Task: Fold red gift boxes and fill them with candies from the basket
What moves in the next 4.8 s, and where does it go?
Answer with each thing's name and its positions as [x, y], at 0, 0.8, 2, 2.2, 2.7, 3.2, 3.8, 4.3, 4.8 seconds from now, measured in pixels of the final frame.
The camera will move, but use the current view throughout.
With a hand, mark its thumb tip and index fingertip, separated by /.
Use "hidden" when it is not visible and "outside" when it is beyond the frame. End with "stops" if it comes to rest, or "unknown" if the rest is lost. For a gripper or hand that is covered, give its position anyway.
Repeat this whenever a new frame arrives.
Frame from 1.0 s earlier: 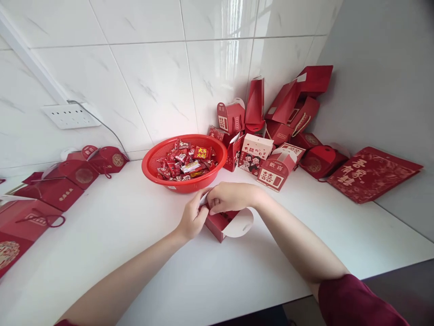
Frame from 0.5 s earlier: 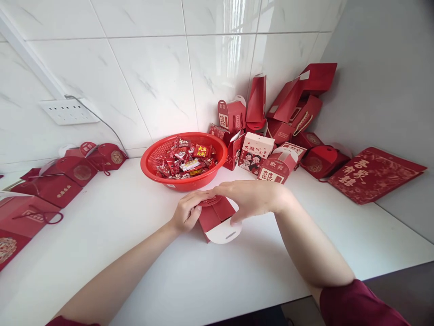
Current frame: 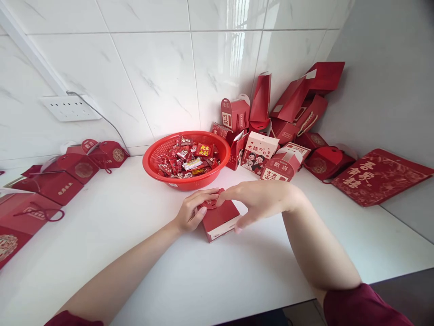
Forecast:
red double-happiness gift box: [220, 218] [211, 237] [104, 173] [105, 171] [104, 171] [99, 169] [90, 167] stops
red double-happiness gift box: [280, 169] [280, 169] [280, 169] [280, 169] [280, 169] [280, 169] [280, 169] [280, 169] [276, 179]
left hand: [207, 208]/[219, 197] [217, 248]/[220, 209] [105, 164]/[98, 160] [105, 164]/[97, 160] [105, 164]/[94, 161] [109, 159]/[99, 154] [185, 194]/[200, 184] [220, 223]/[226, 205] [220, 224]/[226, 208]
right hand: [234, 229]/[215, 208] [215, 225]/[203, 204] [186, 228]/[179, 230] [186, 227]/[180, 230] [186, 227]/[180, 230] [184, 226]/[180, 229] [228, 199]/[218, 195] [311, 151]/[308, 152] [282, 159]/[292, 168]

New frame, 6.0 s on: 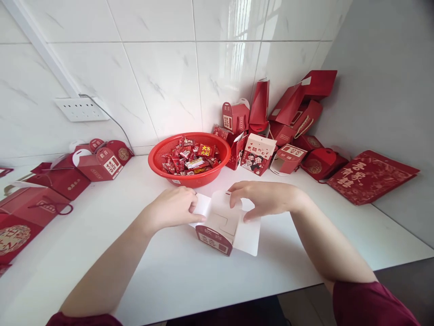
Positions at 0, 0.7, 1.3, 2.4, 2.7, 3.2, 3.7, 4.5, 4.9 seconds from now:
red double-happiness gift box: [220, 226] [210, 212] [210, 214] [217, 211] [224, 211] [224, 209] [211, 208] [212, 203] [204, 203]
silver-white wrapped candy: [195, 163] [195, 163] [195, 163] [195, 163] [195, 163] [195, 163] [195, 163] [191, 165] [194, 154]
left hand: [205, 218]/[187, 216] [201, 199]/[190, 208] [201, 201]/[189, 209] [225, 226]/[221, 228] [234, 225]/[229, 231] [226, 217]/[218, 187] [210, 219]/[209, 188] [212, 214]/[208, 187] [201, 217]/[196, 190]
right hand: [246, 221]/[233, 211] [233, 205]/[225, 204] [229, 209]/[227, 220] [234, 205]/[228, 214] [223, 186]/[220, 183] [215, 182]/[221, 193] [213, 180]/[210, 188] [192, 171]/[192, 164] [194, 156]/[192, 151]

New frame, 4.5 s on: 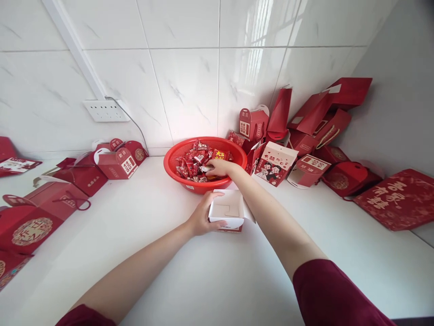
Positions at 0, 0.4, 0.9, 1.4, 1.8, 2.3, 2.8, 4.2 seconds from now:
red double-happiness gift box: [227, 211] [219, 211] [221, 219] [222, 219] [221, 214] stops
silver-white wrapped candy: [206, 168] [214, 160] [211, 219] [216, 215] stops
left hand: [228, 224]/[224, 194] [217, 225]/[212, 197] [216, 232]/[207, 192] [219, 232]/[209, 193] [218, 232]/[210, 194] [216, 231]/[213, 195] [216, 232]/[211, 193] [216, 232]/[214, 198]
right hand: [207, 175]/[207, 168] [214, 163]/[212, 157] [215, 225]/[227, 229] [217, 198]/[214, 199] [215, 184]/[214, 187] [219, 186]/[207, 186] [207, 179]/[207, 183] [213, 166]/[215, 166]

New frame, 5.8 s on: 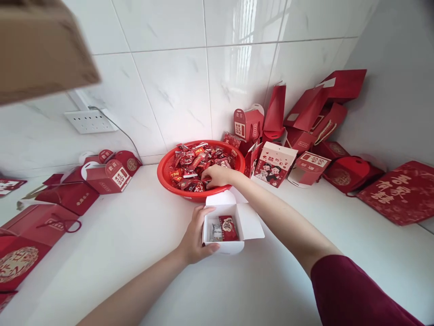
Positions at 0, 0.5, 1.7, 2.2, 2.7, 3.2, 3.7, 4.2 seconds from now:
red double-happiness gift box: [223, 226] [227, 232] [230, 236] [228, 242] [226, 255] [108, 214] [101, 195] [101, 193]
small red wrapped candy: [205, 180] [215, 232] hidden hidden hidden hidden hidden hidden
left hand: [220, 247]/[215, 209] [206, 242]/[207, 204] [223, 251]/[225, 239] [217, 252]/[207, 209] [226, 270]/[227, 233] [107, 212]/[98, 204] [105, 191]/[90, 188] [107, 189]/[89, 186]
right hand: [208, 186]/[203, 182] [241, 194]/[233, 185] [239, 229]/[238, 207] [237, 230]/[228, 217] [238, 239]/[225, 229] [235, 242]/[225, 242] [235, 236]/[226, 238] [235, 236]/[225, 239]

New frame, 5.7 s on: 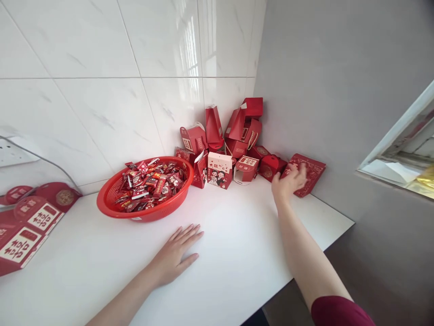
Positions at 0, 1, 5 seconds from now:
gift box with cartoon wedding couple: [220, 170] [220, 170] [169, 265]
right hand: [279, 174]/[288, 166] [233, 170]/[237, 158] [168, 227]/[171, 228]

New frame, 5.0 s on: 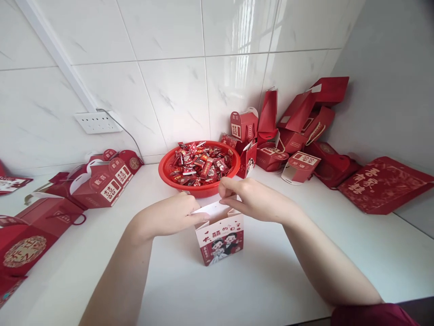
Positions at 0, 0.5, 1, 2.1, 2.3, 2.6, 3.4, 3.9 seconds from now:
gift box with cartoon wedding couple: [220, 235] [217, 222] [218, 223] [217, 215] [206, 222] hidden hidden [219, 209]
red and white wrapped candy: hidden hidden hidden hidden hidden hidden [207, 175] [221, 163]
right hand: [227, 201]/[231, 203] [228, 192]/[219, 198] [221, 198]/[219, 205] [232, 194]/[223, 189] [214, 168]/[207, 169] [210, 180]/[198, 179] [208, 178]/[200, 174] [221, 167]/[217, 160]

